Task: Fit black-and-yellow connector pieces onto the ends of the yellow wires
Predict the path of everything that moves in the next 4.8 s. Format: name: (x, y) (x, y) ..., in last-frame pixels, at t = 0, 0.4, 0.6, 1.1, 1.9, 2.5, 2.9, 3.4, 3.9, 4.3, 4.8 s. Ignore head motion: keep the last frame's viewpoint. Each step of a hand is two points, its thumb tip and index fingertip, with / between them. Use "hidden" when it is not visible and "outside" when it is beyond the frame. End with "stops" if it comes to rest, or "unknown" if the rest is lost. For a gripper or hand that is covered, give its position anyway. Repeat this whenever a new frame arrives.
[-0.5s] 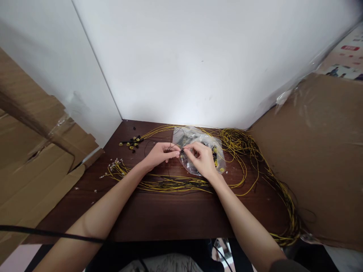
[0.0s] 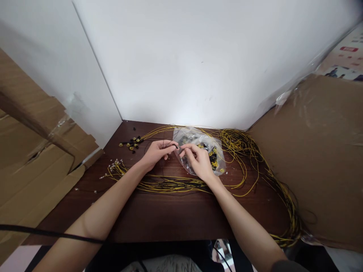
left hand: (177, 148)/(179, 145) (177, 148)/(176, 143) (178, 149)/(175, 145) (180, 151)/(180, 148) (180, 153)/(181, 149) (180, 152)/(180, 149) (180, 154)/(181, 150) (180, 153)/(180, 151) (178, 149)/(179, 151) (178, 149)/(179, 152) (181, 157)/(180, 154)
right hand: (186, 149)/(181, 148) (185, 149)/(182, 149) (184, 151)/(183, 151) (185, 151)/(184, 152) (188, 151)/(189, 157) (184, 153)/(186, 160) (186, 152)/(188, 159) (185, 154)/(187, 160) stops

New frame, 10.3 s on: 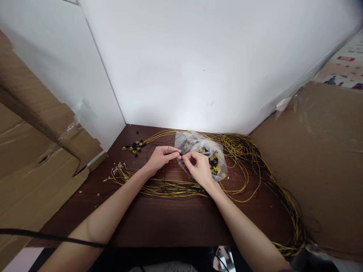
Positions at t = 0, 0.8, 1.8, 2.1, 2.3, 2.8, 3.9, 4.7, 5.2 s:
thin black wire: (168, 149) (168, 148) (168, 149) (168, 149) (168, 149) (168, 148) (169, 151) (158, 134) (169, 136)
small black connector piece: (181, 155) (181, 155) (181, 154) (181, 154) (181, 154) (181, 154) (182, 153) (201, 142) (207, 142)
left hand: (181, 154)/(182, 152) (181, 154)/(181, 152) (181, 154)/(182, 152) (181, 154)/(182, 152) (181, 154)/(182, 152) (181, 154)/(181, 153) (180, 152)/(181, 155) (154, 131)/(154, 132) (142, 127)/(144, 130)
right hand: (185, 157)/(183, 161) (185, 158)/(182, 162) (184, 157)/(183, 163) (184, 157)/(183, 162) (184, 158)/(182, 162) (184, 158)/(182, 162) (184, 157)/(184, 156) (200, 145)/(203, 143) (208, 143)/(211, 143)

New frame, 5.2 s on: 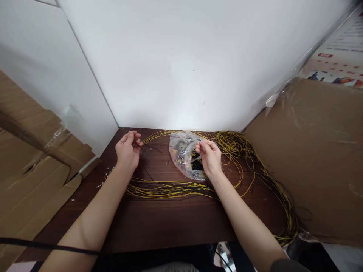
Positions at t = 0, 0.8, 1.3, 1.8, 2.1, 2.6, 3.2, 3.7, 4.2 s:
thin black wire: (162, 138) (165, 134) (169, 162) (168, 166) (167, 168) (167, 163) (182, 149) (181, 153) (182, 150)
small black connector piece: (200, 141) (210, 138) (181, 150) (175, 153) (181, 154) (180, 153) (175, 151) stops
left hand: (134, 130)/(136, 133) (124, 129)/(126, 132) (173, 148)/(176, 146) (174, 149)/(178, 151) (183, 160)/(183, 146) (181, 157)/(182, 155) (175, 153)/(177, 151) stops
right hand: (201, 142)/(204, 142) (211, 136)/(211, 139) (183, 152)/(182, 151) (174, 162)/(174, 157) (179, 156)/(180, 157) (185, 150)/(184, 152) (205, 139)/(202, 141) (183, 153)/(183, 155) (191, 146)/(189, 147)

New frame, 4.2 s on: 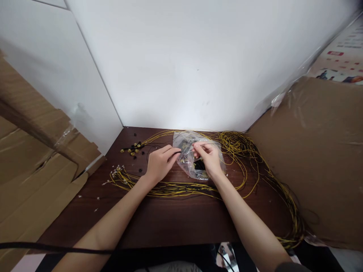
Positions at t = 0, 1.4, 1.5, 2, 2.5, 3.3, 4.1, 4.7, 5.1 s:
thin black wire: (186, 149) (187, 151) (186, 152) (188, 147) (189, 148) (190, 146) (192, 153) (194, 161) (195, 161)
right hand: (195, 145)/(193, 146) (192, 147)/(191, 150) (186, 152)/(187, 154) (197, 143)/(196, 148) (194, 146)/(193, 151) (198, 144)/(196, 148) (186, 154)/(185, 154) (184, 157)/(184, 159) (184, 155)/(184, 160)

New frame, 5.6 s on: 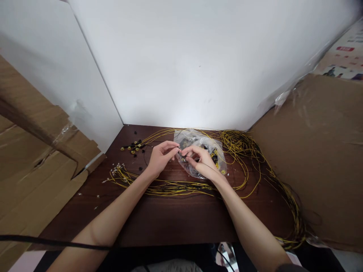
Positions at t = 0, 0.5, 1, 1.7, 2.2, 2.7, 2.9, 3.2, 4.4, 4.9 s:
thin black wire: (196, 168) (199, 174) (200, 175) (200, 178) (200, 176) (198, 172) (198, 172) (199, 174) stops
left hand: (180, 149)/(179, 147) (183, 154)/(182, 152) (183, 155)/(183, 152) (183, 155)/(184, 154) (183, 156)/(183, 154) (176, 153)/(177, 152) stops
right hand: (187, 158)/(182, 155) (185, 153)/(183, 154) (186, 154)/(184, 155) (186, 156)/(185, 157) (185, 155)/(184, 156) (210, 152)/(202, 149) (209, 152)/(202, 152) (199, 153)/(198, 152) (198, 151)/(197, 152) (203, 145)/(200, 145)

